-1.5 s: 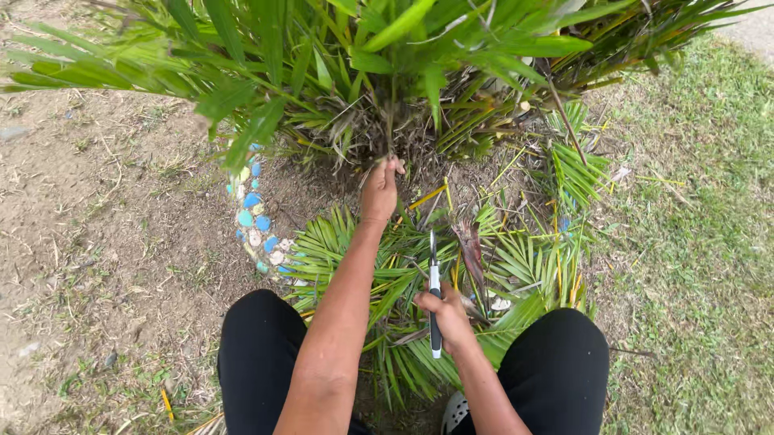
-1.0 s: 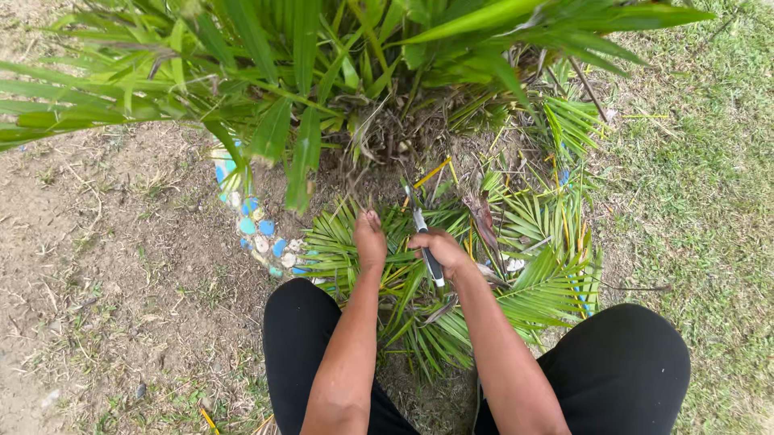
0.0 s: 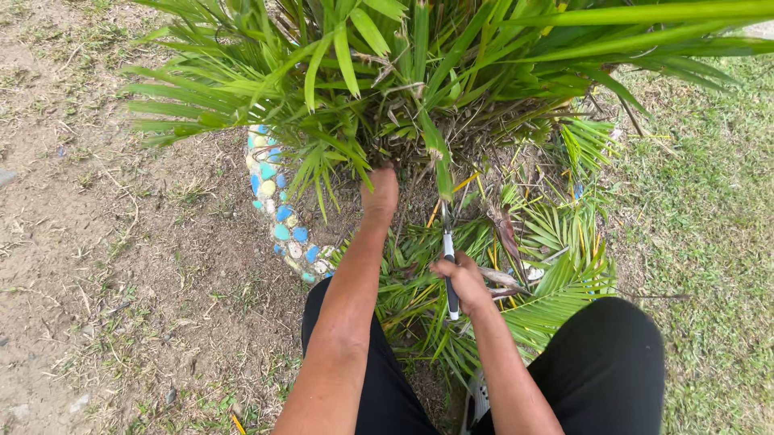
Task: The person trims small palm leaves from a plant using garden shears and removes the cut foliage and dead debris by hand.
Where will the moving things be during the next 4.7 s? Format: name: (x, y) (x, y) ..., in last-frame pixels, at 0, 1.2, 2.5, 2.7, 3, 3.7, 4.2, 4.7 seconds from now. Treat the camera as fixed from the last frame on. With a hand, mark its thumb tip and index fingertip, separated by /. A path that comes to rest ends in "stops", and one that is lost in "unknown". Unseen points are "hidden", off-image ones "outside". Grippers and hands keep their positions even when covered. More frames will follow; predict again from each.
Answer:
garden shears: (450, 260) (383, 219) (365, 194) (385, 228) (429, 279) (381, 215) (374, 219) (491, 280)
large feather-shaped palm frond: (193, 103) (230, 206) (184, 193) (197, 219) (243, 243) (244, 279) stops
small green palm sprig: hidden hidden hidden hidden hidden (338, 185) (330, 193) (326, 197)
left hand: (390, 176)/(390, 174) (332, 178)/(336, 179) (305, 194)/(307, 196) (295, 214)/(300, 214) (311, 243)/(265, 239) (334, 188)/(333, 185) (326, 196)/(321, 196) (421, 210)/(421, 215)
right hand: (435, 266)/(439, 260) (372, 224)/(370, 227) (351, 197)/(358, 202) (379, 237)/(388, 241) (423, 294)/(432, 282) (364, 208)/(369, 213) (363, 220)/(369, 227) (477, 292)/(496, 262)

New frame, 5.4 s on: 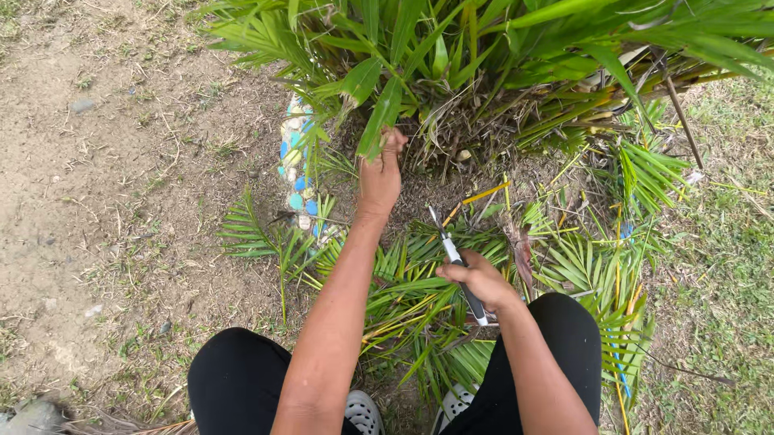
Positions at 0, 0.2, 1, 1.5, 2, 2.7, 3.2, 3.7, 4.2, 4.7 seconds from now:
garden shears: (457, 262) (438, 251) (446, 307) (460, 281) (463, 210) (469, 257) (452, 208) (465, 259) (475, 264) (481, 258)
thin dry brown twig: hidden hidden hidden hidden hidden hidden hidden hidden (485, 124) (424, 194)
left hand: (393, 133)/(402, 141) (387, 150)/(392, 161) (369, 193)/(341, 194) (431, 174)/(438, 178) (406, 180)/(412, 195) (421, 190)/(415, 197) (416, 185)/(412, 184) (389, 227)/(387, 217) (494, 157)/(493, 151) (379, 238)/(368, 239)
right hand: (443, 272)/(447, 266) (428, 254)/(421, 254) (431, 301)/(437, 304) (447, 280)/(447, 276) (451, 209)/(448, 217) (452, 258)/(462, 266) (436, 197)/(436, 209) (452, 261)/(457, 267) (462, 265)/(461, 267) (468, 259)/(470, 257)

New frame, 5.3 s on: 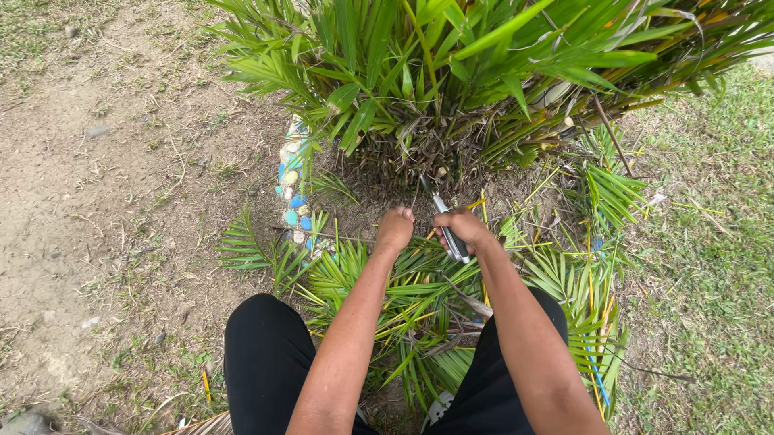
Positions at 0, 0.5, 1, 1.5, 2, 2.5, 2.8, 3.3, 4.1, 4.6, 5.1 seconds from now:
garden shears: (445, 220) (439, 229) (474, 278) (481, 280) (490, 274) (495, 274) (501, 270) (513, 261) (518, 249) (529, 254) (485, 236)
long yellow-green palm stem: hidden hidden hidden hidden hidden hidden hidden hidden hidden (494, 165) (452, 215)
left hand: (409, 209)/(408, 218) (401, 236)/(401, 247) (433, 241)/(410, 221) (439, 198)/(447, 204) (483, 166)/(486, 126) (464, 240)/(471, 230) (506, 175)/(489, 150) (453, 205)/(456, 196) (493, 164)/(504, 167) (492, 153)/(497, 153) (465, 187)/(469, 204)
right hand: (434, 223)/(439, 228) (431, 236)/(437, 238) (461, 279)/(462, 282) (465, 277)/(485, 271) (476, 270)/(484, 273) (482, 270)/(493, 269) (491, 262)/(492, 258) (501, 264)/(497, 258) (508, 249)/(506, 243) (520, 252)/(517, 241) (479, 234)/(465, 236)

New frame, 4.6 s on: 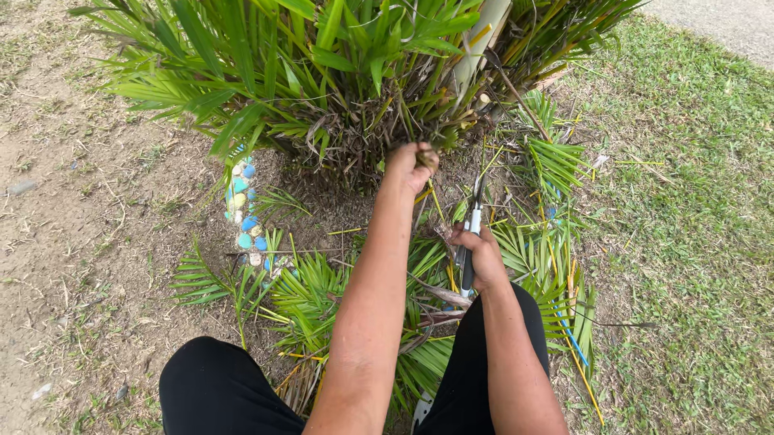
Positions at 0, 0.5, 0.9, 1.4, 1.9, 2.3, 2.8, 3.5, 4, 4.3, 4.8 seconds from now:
garden shears: (470, 236) (427, 226) (433, 221) (431, 214) (414, 208) (417, 242) (424, 226) (448, 263) (440, 251) (431, 238) (434, 203)
long yellow-green palm stem: (426, 155) (391, 212) (386, 209) (382, 210) (378, 209) (378, 220) (382, 243) hidden hidden hidden hidden
short green palm stalk: hidden hidden hidden hidden hidden hidden hidden hidden (420, 129) (375, 190) (370, 190)
left hand: (421, 144)/(425, 143) (398, 182)/(405, 198) (396, 183)/(401, 199) (390, 186)/(394, 204) (388, 182)/(393, 200) (381, 207)/(385, 220) (387, 217)/(389, 233) (391, 276)/(386, 282) (428, 138)/(429, 135) (401, 175)/(407, 181) (398, 176)/(405, 181)
right hand: (460, 235)/(458, 224) (420, 226)/(409, 230) (433, 229)/(418, 234) (435, 215)/(416, 224) (406, 200)/(396, 208) (407, 242)/(407, 249) (416, 225)/(409, 229) (438, 257)/(434, 263) (431, 249)/(428, 254) (426, 238)/(419, 241) (422, 196)/(420, 204)

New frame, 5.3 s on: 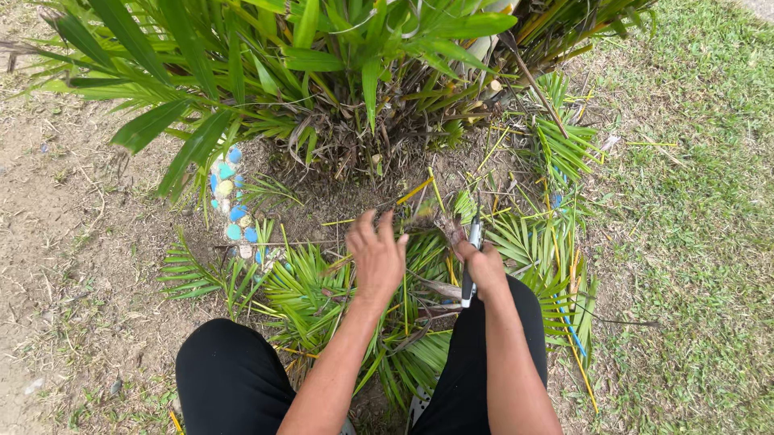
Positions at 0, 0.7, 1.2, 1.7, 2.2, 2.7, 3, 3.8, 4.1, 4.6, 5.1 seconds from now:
garden shears: (472, 254) (454, 243) (447, 245) (451, 243) (450, 241) (456, 229) (461, 225) (408, 256) (388, 271) (359, 219) (369, 239)
left hand: (397, 228)/(381, 216) (392, 172)/(389, 163) (382, 276)/(374, 262) (417, 150)/(420, 131) (417, 212)/(414, 193) (415, 160)/(413, 157) (385, 224)/(377, 212) (325, 183)/(325, 173) (303, 191)/(312, 191) (338, 180)/(331, 176) (350, 184)/(356, 192)
right hand: (457, 246)/(466, 247) (441, 237)/(446, 240) (437, 234)/(443, 235) (441, 235)/(444, 238) (438, 231)/(446, 235) (442, 235)/(442, 219) (456, 224)/(444, 221) (403, 282)/(398, 258) (383, 292)/(382, 276) (348, 216)/(349, 223) (363, 247)/(360, 242)

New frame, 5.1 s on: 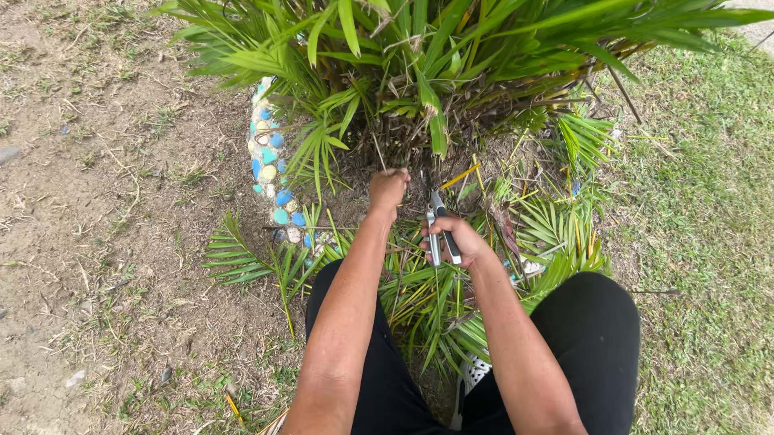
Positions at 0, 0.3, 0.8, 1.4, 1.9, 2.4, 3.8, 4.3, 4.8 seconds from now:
garden shears: (438, 221) (436, 230) (429, 249) (379, 209) (368, 179) (377, 185) (380, 216) (362, 174) (390, 230)
dry tan stalk: (380, 155) (379, 220) hidden hidden hidden hidden hidden hidden hidden
small fan-shaped palm frond: (318, 143) (318, 143) (314, 146) (295, 142) (288, 179) (272, 184) (239, 196) stops
light green palm frond: hidden hidden hidden (264, 60) (264, 60) (264, 60) (261, 93) (280, 113) (254, 187)
left hand: (409, 167)/(414, 176) (405, 234)/(407, 242) (350, 143)/(331, 149) (324, 134)/(335, 140) (327, 159)/(335, 158) (319, 161)/(322, 161) (329, 106)/(324, 102) (322, 153)/(327, 153) (314, 205)/(303, 207)
right hand: (434, 229)/(425, 224) (426, 238)/(423, 234) (426, 273)/(420, 247) (375, 221)/(366, 216) (362, 177)/(351, 184) (367, 186)/(370, 188) (367, 215)/(363, 221) (347, 167)/(348, 174) (376, 233)/(383, 237)

